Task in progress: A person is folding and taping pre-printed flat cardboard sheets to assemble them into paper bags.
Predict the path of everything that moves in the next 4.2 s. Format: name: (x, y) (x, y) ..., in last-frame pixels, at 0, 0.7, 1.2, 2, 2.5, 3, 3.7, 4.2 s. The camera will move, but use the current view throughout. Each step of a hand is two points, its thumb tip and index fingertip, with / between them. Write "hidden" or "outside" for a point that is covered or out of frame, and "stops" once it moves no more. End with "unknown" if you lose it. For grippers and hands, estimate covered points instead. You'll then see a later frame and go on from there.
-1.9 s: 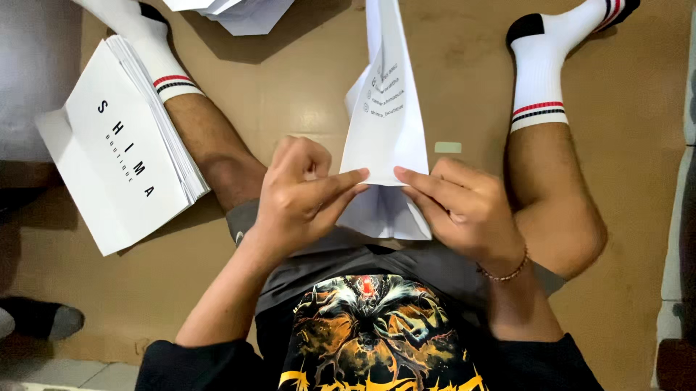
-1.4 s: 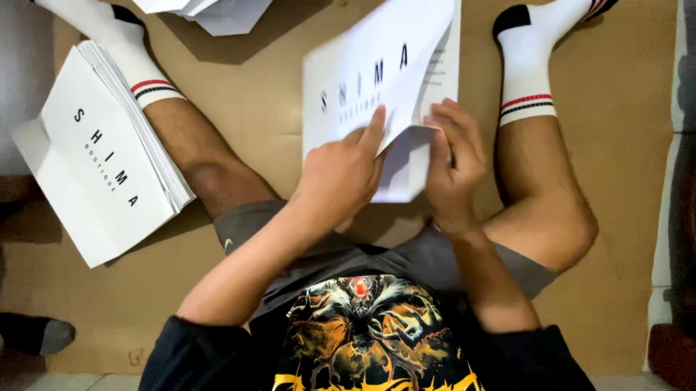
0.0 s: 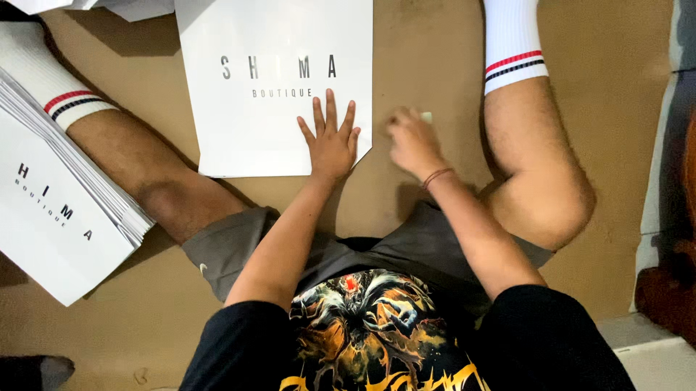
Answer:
small pale green creasing tool: (425, 117) (357, 163) (359, 165) (363, 168) (363, 168) (363, 168) (378, 126) (391, 115)
left hand: (357, 128)/(354, 102) (361, 118)/(358, 95) (251, 154)/(244, 146) (349, 170)/(320, 115) (348, 157)/(318, 112) (349, 142)/(317, 105) (347, 143)/(303, 104) (311, 135)/(290, 110)
right hand: (393, 141)/(389, 135) (363, 169)/(358, 163) (339, 175)/(342, 177) (356, 155)/(359, 144) (348, 146)/(359, 138) (357, 148)/(357, 137) (389, 127)/(386, 125) (358, 155)/(352, 155)

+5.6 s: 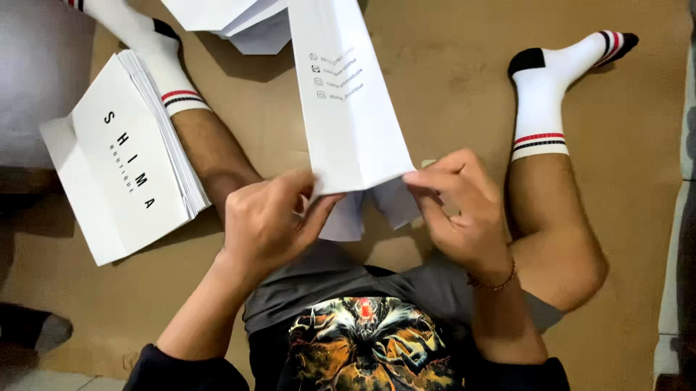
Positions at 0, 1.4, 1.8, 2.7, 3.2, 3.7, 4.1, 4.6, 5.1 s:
white SHIMA paper bag: (348, 114) (340, 122) (342, 124) (342, 125) (344, 124) (342, 123) (372, 116) (381, 120) (363, 130)
small pale green creasing tool: (428, 163) (428, 163) (428, 163) (428, 163) (410, 148) (375, 214) (411, 202) stops
left hand: (333, 194)/(311, 184) (392, 166)/(386, 153) (395, 174)/(396, 154) (397, 177)/(394, 154) (405, 188)/(396, 152) (355, 156)/(351, 142) (304, 175)/(310, 146) (326, 137)/(320, 117) (357, 144)/(335, 130)
right hand: (414, 182)/(404, 172) (393, 180)/(395, 179) (411, 183)/(408, 177) (418, 184)/(414, 179) (415, 156)/(408, 155) (388, 222)/(377, 220) (441, 178)/(428, 153) (432, 156)/(441, 140) (407, 149)/(426, 121)

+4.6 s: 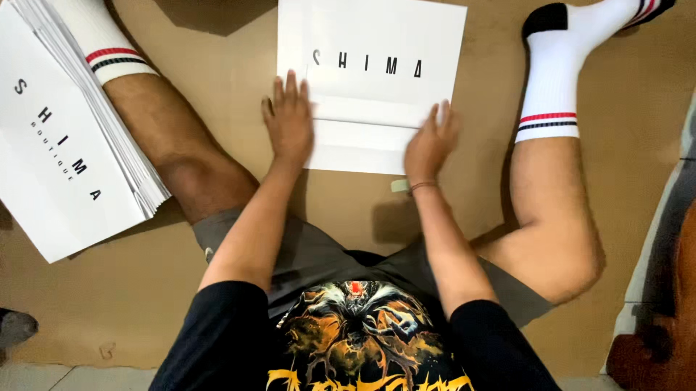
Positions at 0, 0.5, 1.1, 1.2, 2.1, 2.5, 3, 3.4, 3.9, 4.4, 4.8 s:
white SHIMA paper bag: (370, 85) (350, 98) (352, 105) (354, 99) (361, 100) (363, 108) (357, 101) stops
small pale green creasing tool: (400, 186) (400, 186) (422, 131) (450, 95) hidden hidden hidden (470, 135) stops
left hand: (310, 104)/(304, 82) (344, 112)/(320, 97) (332, 108)/(319, 115) (333, 114)/(321, 123) (374, 148)/(337, 113) (334, 117)/(301, 96) (279, 119)/(290, 115) (314, 165)/(304, 136) (309, 158)/(296, 156) (336, 142)/(309, 114) (339, 143)/(301, 111)
right hand: (424, 124)/(433, 107) (398, 117)/(418, 87) (426, 142)/(424, 139) (450, 100)/(451, 96) (354, 198)/(346, 195) (468, 123)/(471, 111) (442, 111)/(430, 115) (426, 182)/(427, 150) (420, 150)/(426, 145) (334, 147)/(341, 121) (405, 146)/(417, 119)

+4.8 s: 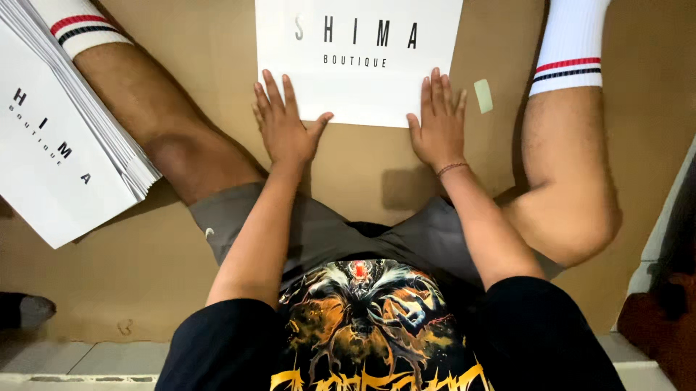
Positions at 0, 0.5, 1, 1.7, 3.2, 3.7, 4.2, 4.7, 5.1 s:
white SHIMA paper bag: (357, 52) (357, 36) (285, 4) outside stops
white SHIMA paper bag: (46, 141) (46, 141) (46, 141) (6, 145) (339, 113) (344, 112) (349, 110) (338, 94) (334, 96)
small pale green creasing tool: (483, 96) (483, 96) (483, 96) (483, 96) (483, 96) (483, 96) (463, 73) (440, 47) hidden
left hand: (332, 113)/(284, 74) (262, 91)/(235, 65) (158, 96)/(134, 60) (87, 107)/(74, 109) (410, 92)/(423, 62) (416, 76)/(429, 56) (421, 80)/(436, 59) (422, 87)/(426, 42) (419, 85)/(417, 66)
right hand: (409, 113)/(425, 78) (434, 118)/(441, 105) (458, 65)/(449, 2) (341, 132)/(341, 123) (408, 121)/(413, 108) (444, 93)/(433, 76) (452, 90)/(435, 78) (452, 44)/(439, 40) (468, 114)/(453, 114)

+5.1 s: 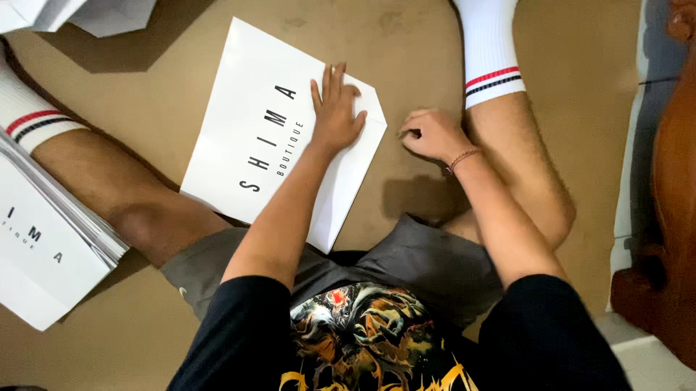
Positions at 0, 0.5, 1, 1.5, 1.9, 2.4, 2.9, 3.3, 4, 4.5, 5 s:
white SHIMA paper bag: (283, 139) (307, 106) (292, 146) (282, 192) (279, 206) (307, 190) (313, 184) (299, 89) (266, 87) stops
left hand: (362, 115)/(356, 98) (400, 153)/(384, 79) (295, 233)/(323, 206) (265, 289)/(227, 274) (291, 319)/(272, 285) (309, 289)/(301, 260) (316, 268)/(322, 255) (355, 156)/(348, 112) (341, 137)/(336, 112) (342, 138)/(336, 112) (354, 147)/(336, 113)
right hand: (410, 133)/(398, 135) (402, 117)/(391, 97) (373, 210)/(385, 183) (368, 253)/(391, 241) (375, 264)/(353, 266) (369, 267)/(346, 257) (358, 252)/(345, 243) (389, 127)/(392, 126) (364, 147)/(359, 137) (367, 141)/(360, 137) (412, 142)/(409, 130)

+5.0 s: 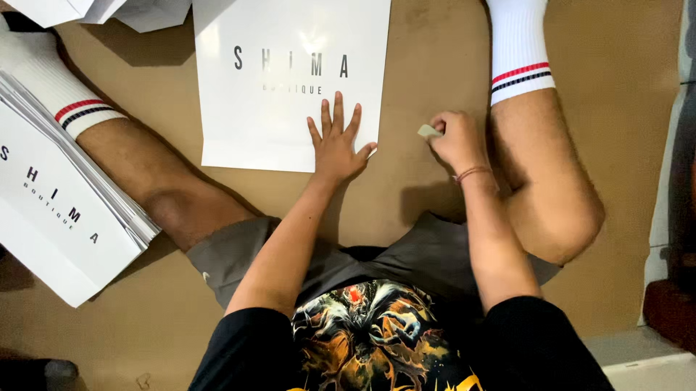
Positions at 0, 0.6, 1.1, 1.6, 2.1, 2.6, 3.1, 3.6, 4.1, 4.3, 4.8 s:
white SHIMA paper bag: (290, 78) (293, 77) (294, 72) (293, 92) (288, 95) (288, 96) (288, 95) (288, 100) (273, 88) (248, 94) (268, 111)
small pale green creasing tool: (430, 131) (357, 171) (393, 163) hidden hidden hidden (390, 166) (384, 131) (401, 134) hidden hidden
left hand: (376, 141)/(359, 107) (367, 124)/(362, 101) (263, 153)/(262, 149) (351, 167)/(329, 116) (361, 170)/(322, 110) (350, 152)/(320, 110) (349, 153)/(322, 111) (346, 155)/(320, 113) (328, 170)/(320, 146) (331, 201)/(312, 165) (345, 234)/(310, 175)
right hand: (436, 138)/(433, 125) (360, 177)/(358, 173) (363, 178)/(361, 174) (382, 152)/(365, 150) (355, 155)/(364, 147) (351, 162)/(360, 145) (389, 166)/(392, 168) (393, 132)/(397, 141) (367, 160)/(361, 162) (380, 125)/(390, 118) (344, 277)/(341, 189)

